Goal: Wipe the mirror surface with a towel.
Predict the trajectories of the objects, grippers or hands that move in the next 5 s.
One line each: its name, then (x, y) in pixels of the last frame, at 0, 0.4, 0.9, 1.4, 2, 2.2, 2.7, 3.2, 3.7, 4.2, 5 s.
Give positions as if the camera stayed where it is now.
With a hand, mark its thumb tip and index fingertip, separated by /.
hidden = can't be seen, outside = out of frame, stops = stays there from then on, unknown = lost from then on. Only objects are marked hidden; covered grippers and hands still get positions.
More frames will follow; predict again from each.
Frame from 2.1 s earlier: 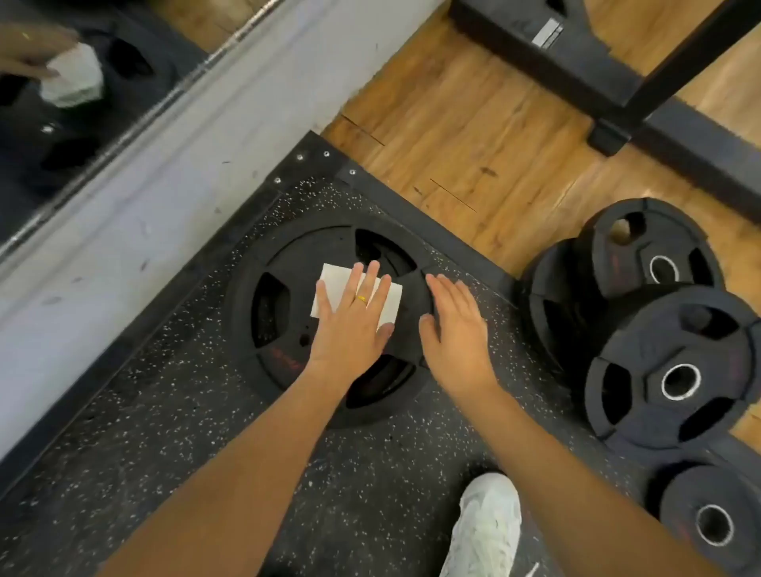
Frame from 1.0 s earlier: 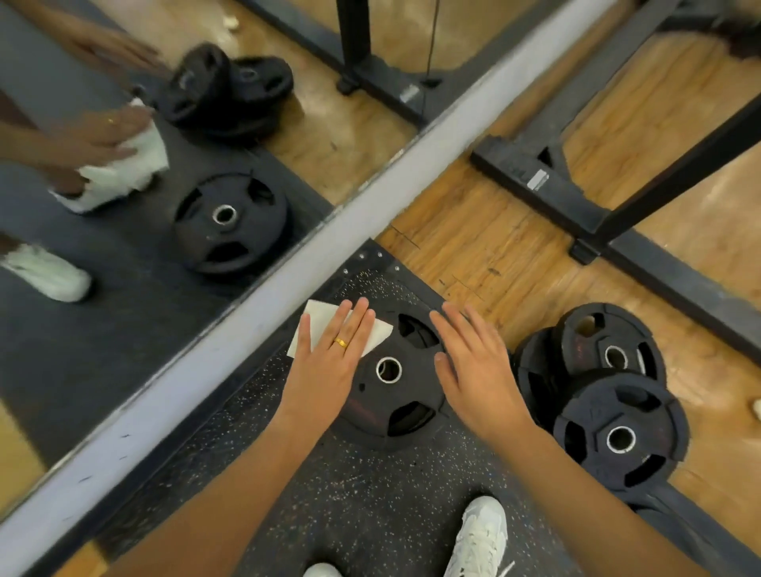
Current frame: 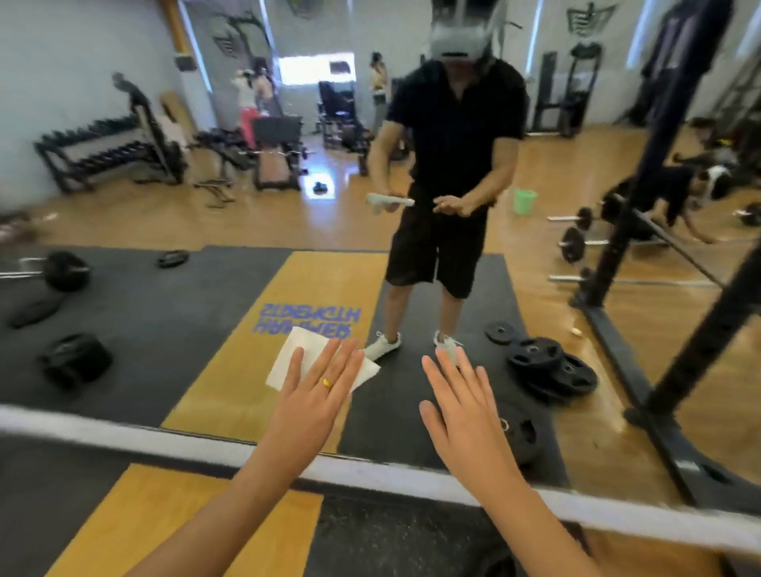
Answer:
folded white towel: (316, 363) (43, 355) outside outside outside outside outside outside outside outside outside
left hand: (312, 387)/(352, 346) (56, 382)/(93, 329) outside outside outside outside outside outside outside outside outside
right hand: (427, 398)/(429, 357) (200, 363)/(198, 322) outside outside outside outside outside outside outside stops

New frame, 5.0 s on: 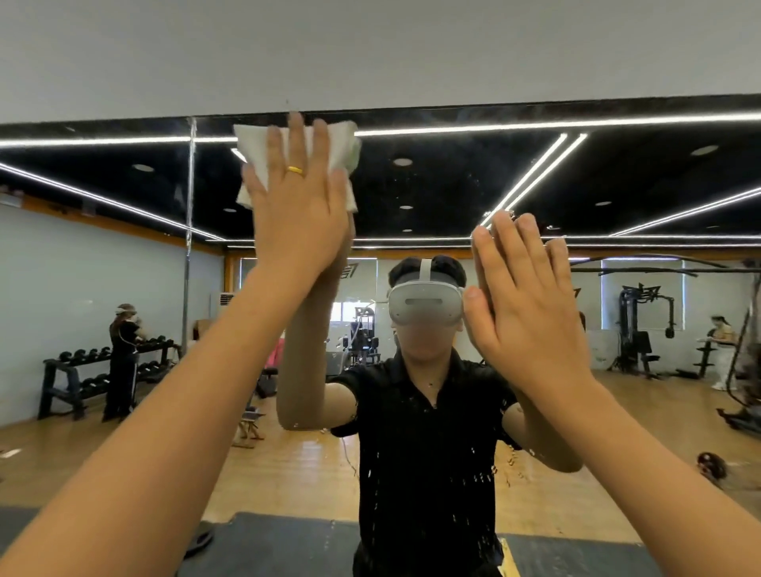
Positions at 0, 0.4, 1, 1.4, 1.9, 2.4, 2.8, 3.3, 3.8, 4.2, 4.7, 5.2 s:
folded white towel: (296, 163) (313, 188) (362, 158) (366, 195) (393, 185) (419, 142) (399, 194) (398, 204) (413, 190) (454, 212) (483, 157) (485, 176)
left hand: (335, 168)/(314, 124) (347, 199)/(331, 152) (391, 170)/(384, 121) (400, 230)/(389, 175) (427, 211)/(412, 159) (456, 161)/(444, 106) (433, 223)/(423, 167) (428, 238)/(421, 183) (450, 219)/(439, 166) (489, 242)/(480, 187) (524, 175)/(509, 127) (522, 204)/(516, 152)
right hand: (478, 284)/(491, 225) (480, 285)/(493, 226) (478, 288)/(491, 226) (477, 288)/(489, 227) (478, 286)/(490, 227) (480, 285)/(491, 225) (477, 286)/(490, 227) (479, 283)/(488, 222) (611, 237)/(626, 176) stops

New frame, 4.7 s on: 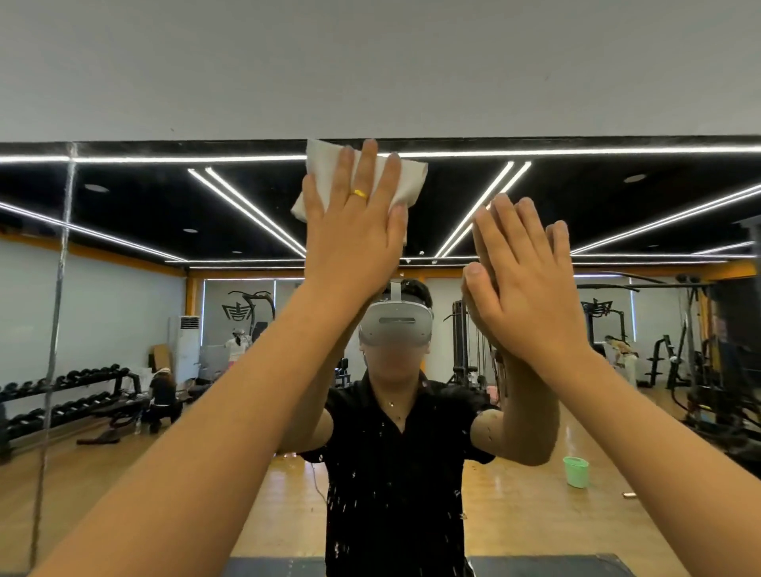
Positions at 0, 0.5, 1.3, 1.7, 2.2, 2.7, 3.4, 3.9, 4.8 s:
folded white towel: (360, 187) (361, 204) (382, 207) (388, 256) (405, 184) (394, 222) (434, 227) (445, 215) (455, 233)
left hand: (395, 204)/(385, 160) (393, 230)/(390, 183) (414, 225)/(405, 179) (419, 283)/(410, 234) (432, 205)/(421, 157) (429, 245)/(417, 197) (472, 248)/(455, 204) (477, 254)/(463, 204) (487, 261)/(466, 213)
right hand: (479, 262)/(489, 207) (477, 262)/(488, 207) (480, 261)/(489, 207) (479, 263)/(488, 208) (478, 264)/(489, 209) (558, 243)/(555, 190) (577, 257)/(579, 201) (582, 255)/(578, 202) (585, 254)/(578, 202)

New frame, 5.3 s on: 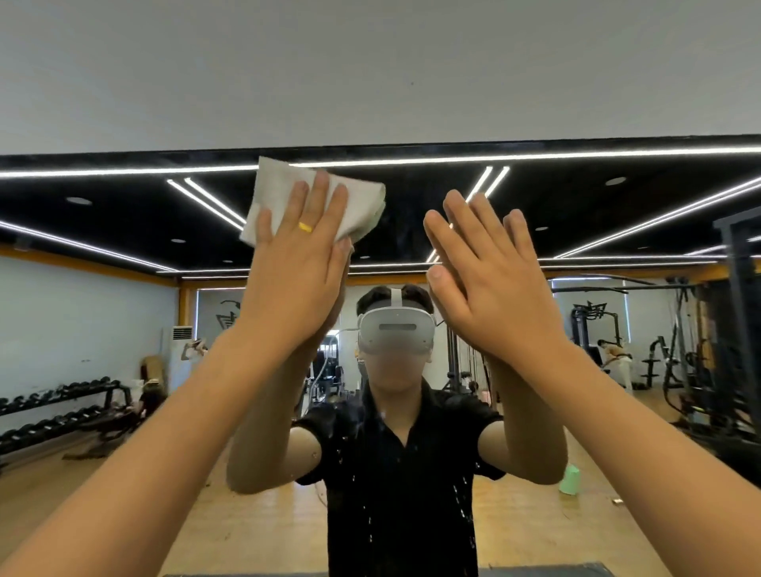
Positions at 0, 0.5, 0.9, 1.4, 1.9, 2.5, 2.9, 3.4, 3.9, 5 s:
folded white towel: (312, 205) (332, 168) (338, 236) (356, 215) (378, 283) (414, 200) (426, 238) (415, 284) (445, 167) (475, 235)
left hand: (340, 236)/(334, 187) (360, 187)/(357, 137) (367, 273)/(363, 224) (387, 246)/(381, 198) (409, 323)/(406, 272) (440, 236)/(435, 188) (456, 273)/(451, 227) (442, 328)/(439, 274) (472, 188)/(471, 145) (500, 277)/(492, 227)
right hand: (440, 262)/(438, 209) (439, 263)/(438, 209) (439, 263)/(437, 209) (550, 270)/(540, 215) stops

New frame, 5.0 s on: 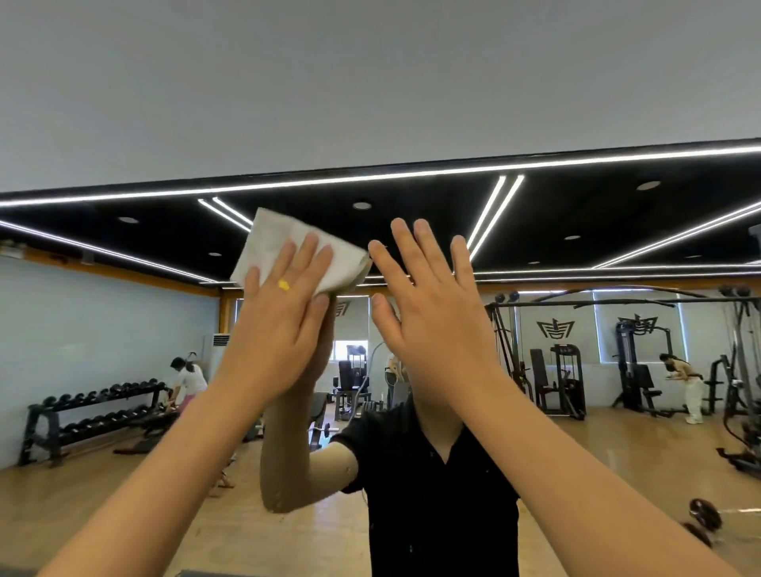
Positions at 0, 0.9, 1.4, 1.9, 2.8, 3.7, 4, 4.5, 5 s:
folded white towel: (300, 256) (309, 220) (368, 177) (384, 209) (405, 183) (430, 213) (409, 276) (458, 192) (491, 251)
left hand: (322, 294)/(326, 247) (337, 254)/(339, 209) (397, 200)/(397, 158) (412, 228)/(407, 188) (432, 204)/(424, 165) (456, 249)/(450, 205) (444, 314)/(434, 265) (485, 224)/(482, 177) (531, 290)/(515, 242)
right hand: (380, 290)/(382, 238) (409, 280)/(407, 223) (524, 303)/(523, 245) (527, 302)/(524, 247) (529, 302)/(527, 245) (527, 303)/(525, 247) (528, 304)/(525, 248) (526, 303)/(524, 244) (693, 294)/(686, 233)

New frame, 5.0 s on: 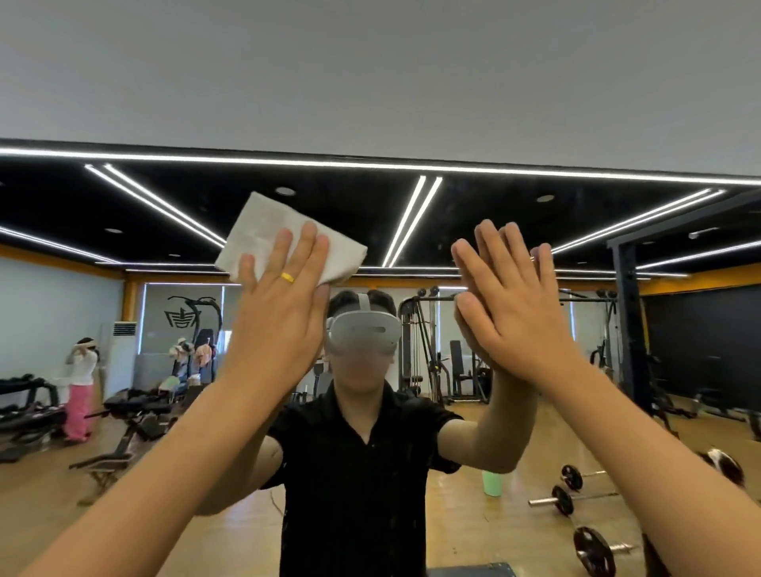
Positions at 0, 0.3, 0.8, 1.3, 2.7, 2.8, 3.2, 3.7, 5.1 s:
folded white towel: (289, 244) (332, 191) (330, 227) (336, 268) (374, 271) (393, 253) (441, 218) (449, 205) (457, 267)
left hand: (322, 283)/(320, 236) (359, 220)/(354, 175) (356, 258)/(354, 213) (363, 312)/(364, 270) (408, 306)/(398, 260) (425, 288)/(415, 242) (466, 257)/(457, 211) (477, 228)/(470, 185) (496, 288)/(468, 224)
right hand: (465, 292)/(464, 239) (466, 292)/(466, 240) (468, 290)/(467, 240) (467, 292)/(467, 239) (561, 307)/(557, 256) stops

